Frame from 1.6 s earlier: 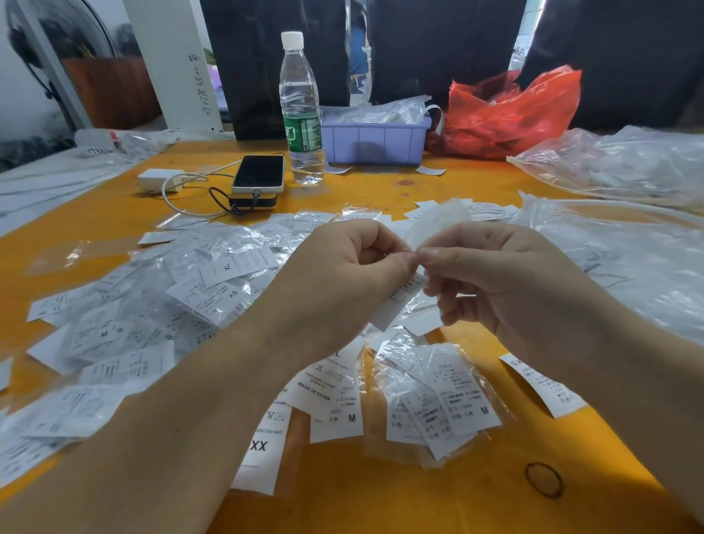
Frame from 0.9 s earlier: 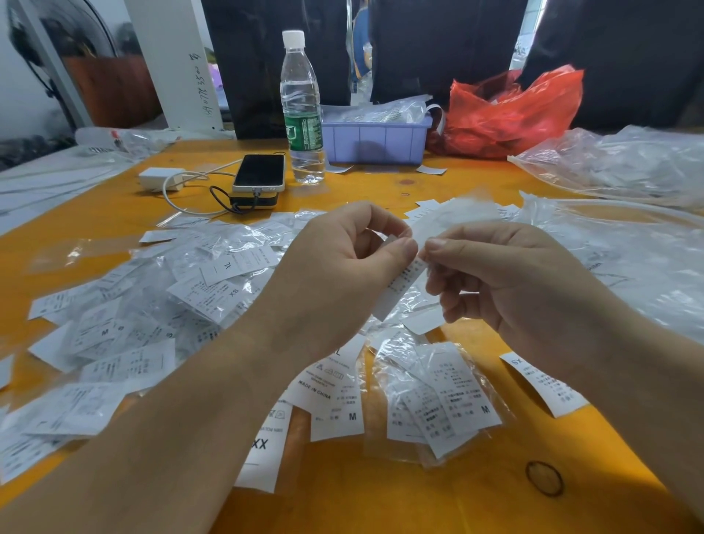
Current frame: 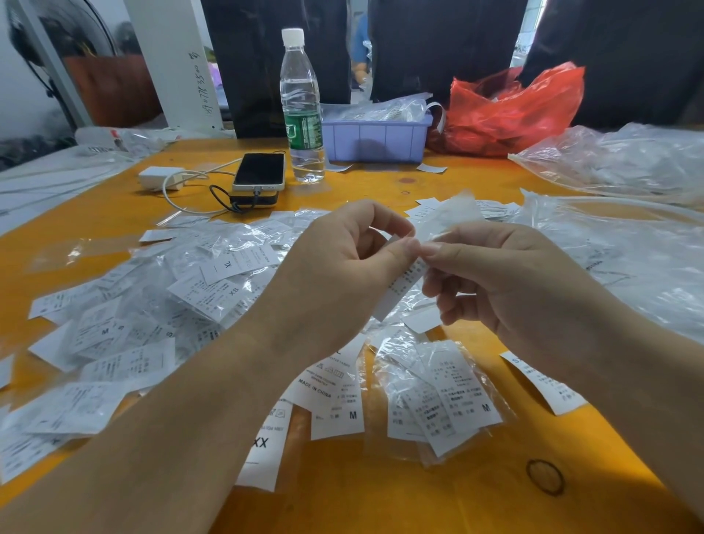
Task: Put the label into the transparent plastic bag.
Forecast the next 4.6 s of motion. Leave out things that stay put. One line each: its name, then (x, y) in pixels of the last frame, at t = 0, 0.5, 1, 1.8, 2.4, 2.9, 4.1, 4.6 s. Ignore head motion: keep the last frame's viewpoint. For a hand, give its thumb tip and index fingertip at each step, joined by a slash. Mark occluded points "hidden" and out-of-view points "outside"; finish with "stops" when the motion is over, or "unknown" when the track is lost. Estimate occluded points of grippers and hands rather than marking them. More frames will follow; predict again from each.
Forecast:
white size M label: (399, 282) (404, 281) (402, 271) (401, 281) (400, 275) (391, 269) (406, 227) (387, 230)
small transparent plastic bag: (445, 220) (445, 218) (451, 216) (441, 220) (441, 220) (443, 221) (463, 211) (454, 213)
left hand: (425, 237)/(420, 238) (439, 246)/(424, 234) (419, 244)/(423, 257) (436, 268)/(419, 217) (413, 251)/(412, 281) (403, 238)/(400, 271) (403, 227)/(412, 247) (402, 234)/(406, 246)
right hand: (417, 252)/(412, 272) (418, 248)/(413, 273) (418, 247)/(423, 269) (422, 256)/(410, 272) (421, 246)/(423, 269) (415, 257)/(414, 277) (445, 222)/(420, 244) (432, 239)/(414, 254)

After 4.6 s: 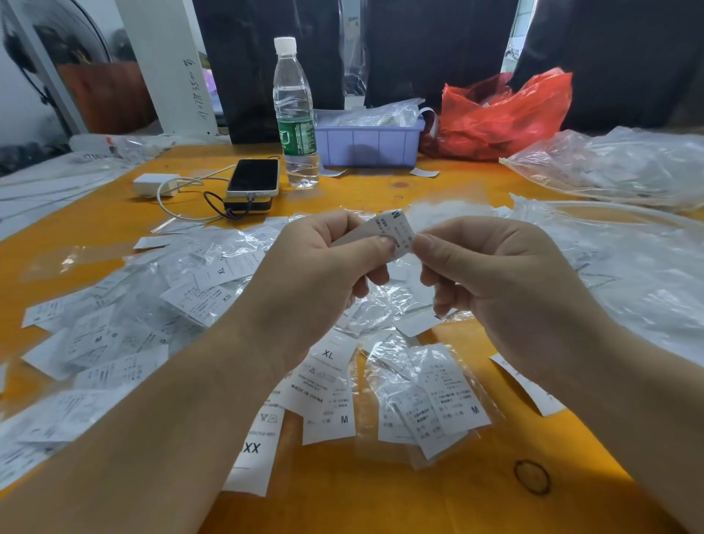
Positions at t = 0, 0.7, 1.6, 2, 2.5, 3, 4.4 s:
white size M label: (376, 237) (390, 257) (395, 269) (390, 272) (379, 275) (378, 259) (386, 268)
small transparent plastic bag: (440, 220) (439, 225) (417, 250) (417, 259) (405, 272) stops
left hand: (391, 240)/(395, 252) (421, 263)/(405, 296) (395, 236)/(402, 250) (403, 237)/(409, 263) (405, 252)/(405, 261) (405, 233)/(405, 240) (411, 258)/(403, 262)
right hand: (419, 245)/(402, 260) (406, 255)/(396, 281) (412, 257)/(407, 267) (409, 264)/(401, 267) (413, 266)/(404, 262) (406, 256)/(397, 281) (408, 287)/(401, 255)

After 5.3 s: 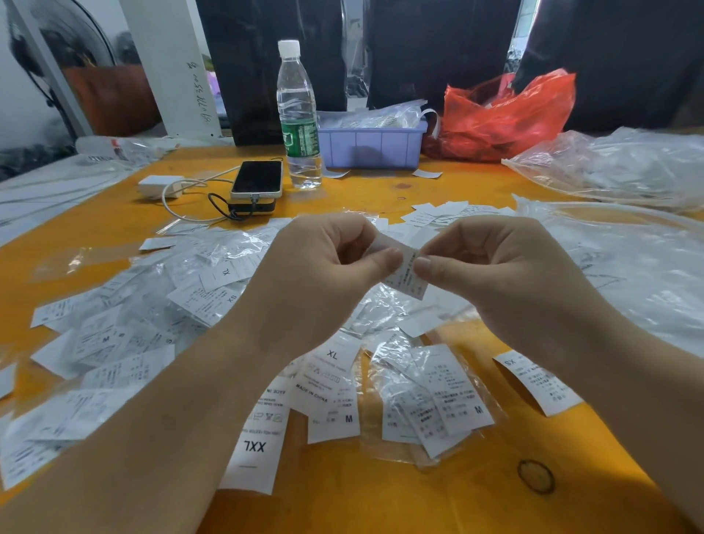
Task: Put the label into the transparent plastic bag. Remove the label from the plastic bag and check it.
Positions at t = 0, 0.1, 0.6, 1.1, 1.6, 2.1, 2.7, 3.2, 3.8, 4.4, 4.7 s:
white size M label: (398, 268) (399, 262) (405, 279) (428, 284) (431, 281) (429, 274) (286, 302) hidden hidden hidden (316, 395)
small transparent plastic bag: (416, 277) (417, 273) (413, 284) (432, 287) (435, 283) (432, 277) (287, 297) hidden hidden hidden (316, 395)
white size XS label: (420, 323) (420, 323) (420, 323) (420, 323) (420, 323) (420, 323) (420, 323) (420, 323) (420, 310) (398, 305) (359, 323)
left hand: (405, 250)/(404, 265) (406, 245)/(406, 259) (417, 268)/(412, 275) (401, 253)/(425, 275) (404, 264)/(401, 271) (403, 245)/(406, 273) (288, 253)/(283, 244) (413, 311)/(421, 301) (392, 288)/(399, 279) (390, 264)/(400, 269) (387, 252)/(385, 267)
right hand: (408, 262)/(411, 267) (409, 254)/(416, 263) (404, 275)/(402, 272) (418, 262)/(411, 264) (417, 271)/(401, 260) (415, 257)/(406, 273) (440, 270)/(426, 269) (407, 318)/(424, 295) (433, 289)/(434, 294) (427, 257)/(425, 259) (434, 247)/(433, 243)

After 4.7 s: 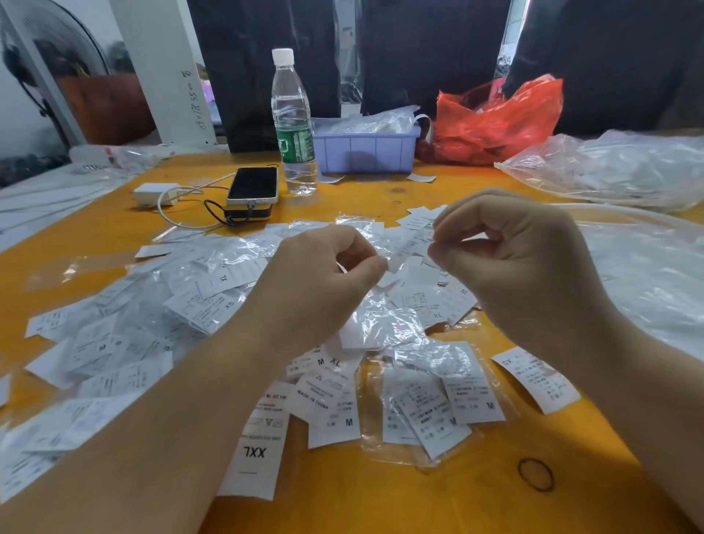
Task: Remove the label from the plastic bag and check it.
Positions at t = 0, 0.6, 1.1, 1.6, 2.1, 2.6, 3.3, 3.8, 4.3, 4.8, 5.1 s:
white size XS label: (357, 325) (406, 268) (401, 297) (453, 319) (479, 329) (487, 333) (398, 301) (405, 302) (394, 301) (394, 301) (397, 314)
small transparent plastic bag: hidden hidden hidden hidden hidden (586, 305) (443, 251) (446, 259) (432, 255) (435, 286) (446, 314)
left hand: (383, 255)/(382, 270) (394, 264)/(409, 274) (410, 271)/(416, 270) (431, 281)/(433, 276) (440, 295)/(448, 283) (448, 297)/(460, 285) (403, 251)/(428, 280) (417, 275)/(423, 282) (419, 269)/(413, 275) (420, 246)/(417, 280) (435, 261)/(434, 293)
right hand: (430, 249)/(428, 245) (435, 251)/(427, 247) (465, 280)/(446, 284) (589, 317)/(551, 322) (601, 336)/(591, 330) (602, 321)/(584, 300) (443, 226)/(448, 203) (447, 274)/(440, 230) (435, 279)/(429, 276) (439, 305)/(447, 292) (423, 322)/(412, 326)

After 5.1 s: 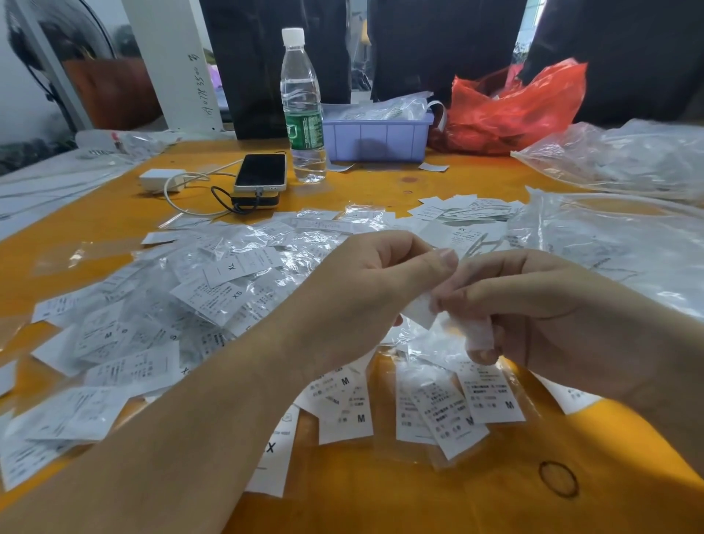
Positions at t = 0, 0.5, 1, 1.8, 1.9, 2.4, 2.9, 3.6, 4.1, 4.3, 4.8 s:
white size XS label: (420, 308) (426, 314) (421, 304) (413, 274) (413, 273) (419, 286) (413, 312) (405, 286) (398, 266) stops
small transparent plastic bag: (466, 308) (463, 273) (471, 284) (469, 251) (466, 252) (472, 261) (473, 256) (444, 246) (446, 240) (454, 235) (456, 231)
left hand: (457, 253)/(452, 286) (453, 276)/(456, 292) (457, 260)/(447, 283) (445, 269)/(435, 226) (446, 270)/(440, 234) (443, 272)/(444, 263) (423, 286)/(456, 305) (441, 246)/(436, 279) (460, 262)/(448, 289) (465, 263)/(449, 290) (471, 257)/(453, 285)
right hand: (442, 317)/(430, 320) (460, 263)/(489, 271) (463, 267)/(473, 283) (484, 240)/(498, 254) (478, 247)/(487, 254) (473, 276)/(468, 261) (476, 257)/(482, 250) (457, 259)/(438, 238) (445, 267)/(431, 291) (455, 271)/(430, 288) (447, 280)/(432, 282)

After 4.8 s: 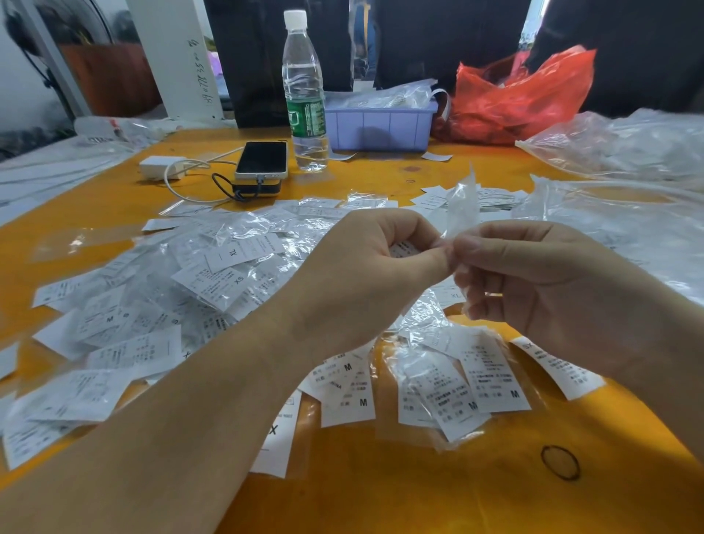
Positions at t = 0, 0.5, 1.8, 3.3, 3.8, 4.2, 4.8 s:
white size XS label: (404, 251) (406, 253) (426, 276) (445, 248) (468, 230) (467, 229) (472, 224)
small transparent plastic bag: (462, 215) (465, 216) (483, 208) (485, 219) (486, 229) (490, 217) (489, 214)
left hand: (477, 241)/(457, 269) (466, 253)/(459, 269) (471, 262)/(450, 222) (443, 240)/(434, 246) (447, 251)/(439, 266) (449, 253)/(441, 267) (463, 252)/(443, 263)
right hand: (452, 264)/(436, 267) (461, 258)/(464, 257) (467, 248)/(476, 259) (456, 257)/(443, 265) (461, 258)/(450, 271) (461, 256)/(436, 253) (467, 259)/(440, 261)

